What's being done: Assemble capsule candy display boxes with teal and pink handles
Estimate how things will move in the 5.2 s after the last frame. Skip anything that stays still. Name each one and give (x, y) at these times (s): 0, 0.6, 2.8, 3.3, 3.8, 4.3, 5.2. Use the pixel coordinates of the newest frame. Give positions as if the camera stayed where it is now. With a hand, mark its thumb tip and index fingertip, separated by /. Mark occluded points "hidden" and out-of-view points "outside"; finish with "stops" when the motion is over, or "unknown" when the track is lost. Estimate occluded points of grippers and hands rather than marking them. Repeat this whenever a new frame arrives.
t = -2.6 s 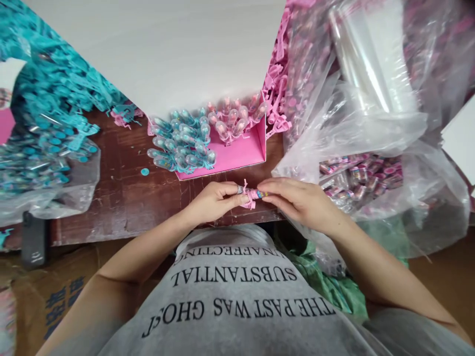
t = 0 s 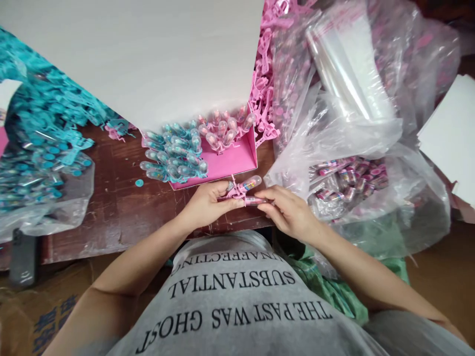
pink plastic handle: (236, 193) (257, 151) hidden hidden hidden hidden hidden
pink plastic handle: hidden hidden (183, 216) (242, 203) (252, 202) (237, 191) (242, 212)
clear candy capsule with pink cap: (252, 183) (286, 141) hidden hidden hidden hidden hidden
clear candy capsule with pink cap: (255, 201) (287, 150) hidden hidden hidden hidden hidden
clear candy capsule with pink cap: hidden hidden (287, 200) (256, 200) (264, 202) (245, 180) (258, 202)
left hand: (247, 202)/(245, 197) (241, 172)/(230, 162) (173, 213)/(184, 200) (241, 206)/(245, 207) (248, 203)/(252, 197) (244, 197)/(242, 193) (247, 219)/(237, 215)
right hand: (260, 207)/(253, 199) (262, 159)/(259, 151) (282, 205)/(273, 196) (253, 205)/(246, 198) (255, 208)/(255, 201) (329, 194)/(322, 187) (252, 224)/(248, 214)

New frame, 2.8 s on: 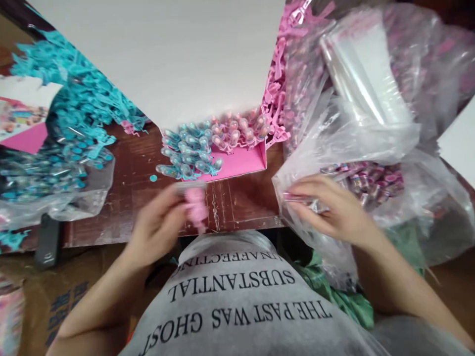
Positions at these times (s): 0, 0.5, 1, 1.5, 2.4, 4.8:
pink plastic handle: (196, 208) (252, 201) (261, 201) (247, 189) (251, 209) hidden
clear candy capsule with pink cap: (297, 198) (265, 198) (273, 201) (255, 179) (267, 201) hidden
left hand: (187, 204)/(198, 193) (250, 203)/(254, 205) (257, 201)/(261, 196) (253, 195)/(251, 191) (256, 216)/(246, 212) (234, 205)/(241, 201)
right hand: (291, 203)/(283, 193) (262, 203)/(256, 196) (264, 205)/(264, 200) (341, 197)/(333, 191) (261, 221)/(256, 212) (348, 179)/(352, 173)

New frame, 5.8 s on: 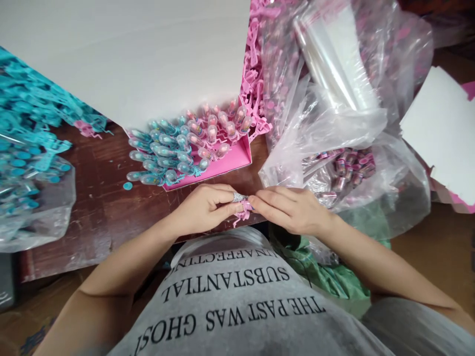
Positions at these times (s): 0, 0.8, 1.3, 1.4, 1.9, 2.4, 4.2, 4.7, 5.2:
pink plastic handle: (243, 210) (243, 194) (249, 189) (246, 193) (245, 198) (244, 193) hidden hidden hidden
clear candy capsule with pink cap: (251, 205) (253, 182) (255, 175) (252, 178) (251, 182) (262, 186) hidden hidden hidden
left hand: (246, 205)/(240, 217) (246, 199)/(241, 195) (260, 193)/(250, 196) (259, 193)/(250, 195) (254, 202)/(251, 199) (244, 195)/(240, 191) (145, 108)/(142, 110) unknown
right hand: (265, 205)/(248, 204) (326, 150)/(324, 149) (316, 160)/(315, 158) (316, 163)/(310, 155) (267, 201)/(258, 190) (271, 174)/(260, 197) (237, 138)/(239, 134) (245, 145)/(240, 139) (337, 166)/(343, 164)

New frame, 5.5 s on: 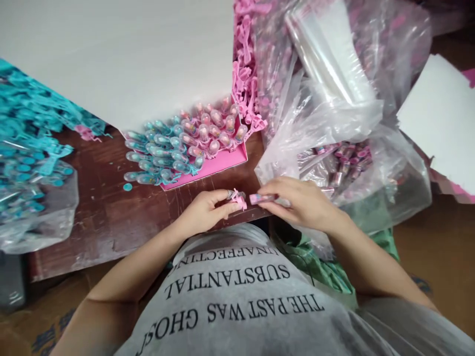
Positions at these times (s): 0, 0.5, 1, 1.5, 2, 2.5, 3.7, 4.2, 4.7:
pink plastic handle: (238, 200) (246, 200) (232, 194) (230, 198) (218, 198) (219, 205) hidden hidden hidden
clear candy capsule with pink cap: (262, 199) (255, 197) (242, 182) (238, 186) (229, 183) (230, 195) hidden hidden hidden
clear candy capsule with pink cap: hidden hidden hidden (249, 202) (240, 201) (238, 215) hidden hidden hidden
left hand: (241, 204)/(240, 208) (241, 200)/(249, 193) (240, 201)/(238, 193) (240, 209)/(237, 202) (231, 211)/(229, 196) (232, 223)/(232, 212) unknown
right hand: (270, 201)/(267, 193) (250, 198)/(254, 202) (326, 188)/(323, 184) (247, 208)/(243, 197) (248, 209)/(241, 176) (238, 217)/(218, 213) (220, 160)/(220, 160) (209, 164)/(212, 161) (304, 152)/(298, 150)

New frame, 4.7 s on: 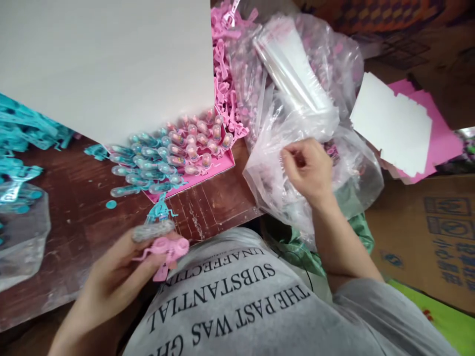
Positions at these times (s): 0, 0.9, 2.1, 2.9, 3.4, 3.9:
pink plastic handle: (168, 250) (242, 201) (232, 197) (221, 202) (231, 199) hidden
clear candy capsule with pink cap: hidden (250, 194) (236, 182) (231, 186) (250, 186) hidden
clear candy capsule with pink cap: hidden hidden (271, 188) (241, 201) (251, 191) hidden
left hand: (162, 256)/(167, 231) (246, 201)/(244, 208) (240, 200)/(234, 203) (231, 206)/(225, 207) (227, 230)/(217, 206) unknown
right hand: (281, 153)/(276, 152) (258, 199)/(249, 195) (273, 194)/(269, 178) (247, 200)/(246, 199) (241, 200)/(232, 186) (229, 163)/(224, 158)

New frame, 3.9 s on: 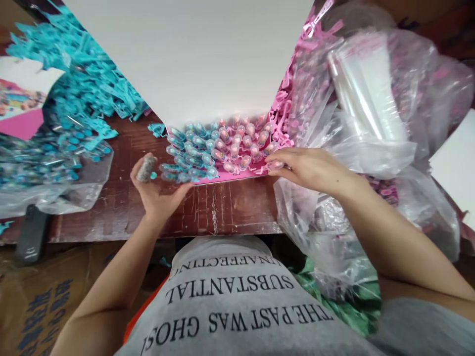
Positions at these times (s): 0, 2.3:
right hand: (269, 170)/(264, 164) (340, 75)/(289, 64)

